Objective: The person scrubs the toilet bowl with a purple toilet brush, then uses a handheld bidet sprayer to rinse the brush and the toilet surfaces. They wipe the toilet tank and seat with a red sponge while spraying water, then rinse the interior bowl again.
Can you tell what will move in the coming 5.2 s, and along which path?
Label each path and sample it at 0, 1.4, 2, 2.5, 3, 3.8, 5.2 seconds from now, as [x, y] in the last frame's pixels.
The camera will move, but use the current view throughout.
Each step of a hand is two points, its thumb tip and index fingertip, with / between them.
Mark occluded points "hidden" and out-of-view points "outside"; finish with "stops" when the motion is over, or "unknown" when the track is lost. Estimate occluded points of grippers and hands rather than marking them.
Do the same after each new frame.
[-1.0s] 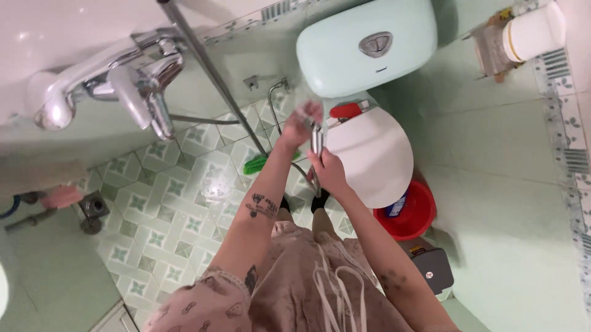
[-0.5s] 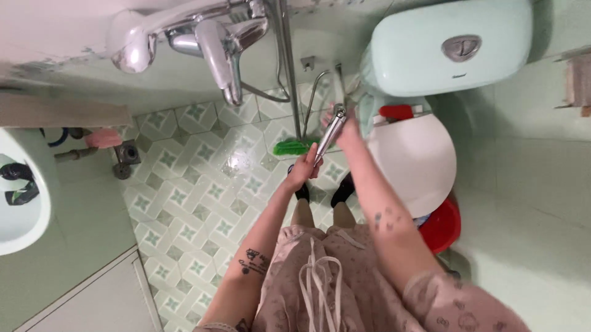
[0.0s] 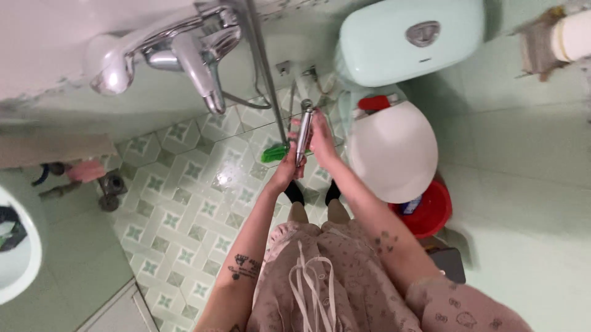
chrome bidet sprayer with hose: [304, 134] [464, 141] [404, 199] [406, 237] [424, 243] [428, 240] [398, 200]
white toilet lid: [392, 152] [392, 152] [392, 152] [392, 152] [398, 150] [449, 142] [436, 162]
left hand: [296, 142]/[303, 163] [354, 132]/[341, 117] [347, 193]/[343, 184] [346, 195]/[349, 189] [375, 186]/[363, 183] [366, 139]/[369, 142] [312, 209]/[308, 208]
right hand: [313, 109]/[316, 102] [474, 125]/[479, 118] [400, 193]/[408, 179] [413, 228]/[415, 224] [432, 235]/[433, 233] [432, 231]/[437, 228] [398, 188]/[409, 180]

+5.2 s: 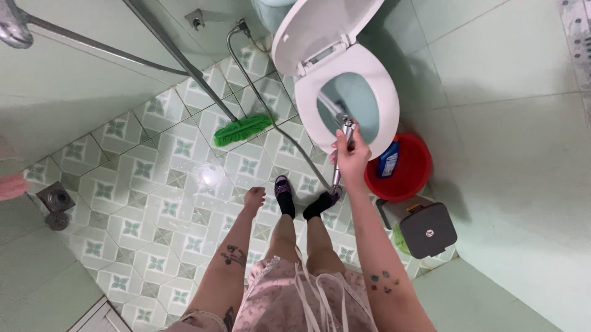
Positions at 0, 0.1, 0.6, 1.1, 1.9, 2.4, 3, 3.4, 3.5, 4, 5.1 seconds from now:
chrome bidet sprayer with hose: [344, 148] [349, 147] [336, 146] [312, 147] [319, 179] [370, 191] [383, 148] [374, 146] [373, 144] [339, 166] [410, 199]
left hand: [267, 185]/[265, 185] [274, 180]/[272, 180] [318, 182]/[324, 177] [301, 160]/[304, 174] [313, 197]/[307, 207] [338, 213]/[326, 214] [353, 197]/[344, 189] [353, 195]/[344, 190] [350, 195]/[342, 190] [342, 211]/[333, 206] [366, 214]/[361, 209]
right hand: [340, 132]/[353, 119] [346, 133]/[360, 122] [334, 135]/[346, 124] [320, 124]/[327, 115] [317, 164]/[327, 152] [379, 175]/[387, 168] [395, 133]/[401, 121] [380, 130]/[387, 117] [377, 131]/[385, 117] [335, 159]/[339, 143] [421, 189]/[428, 178]

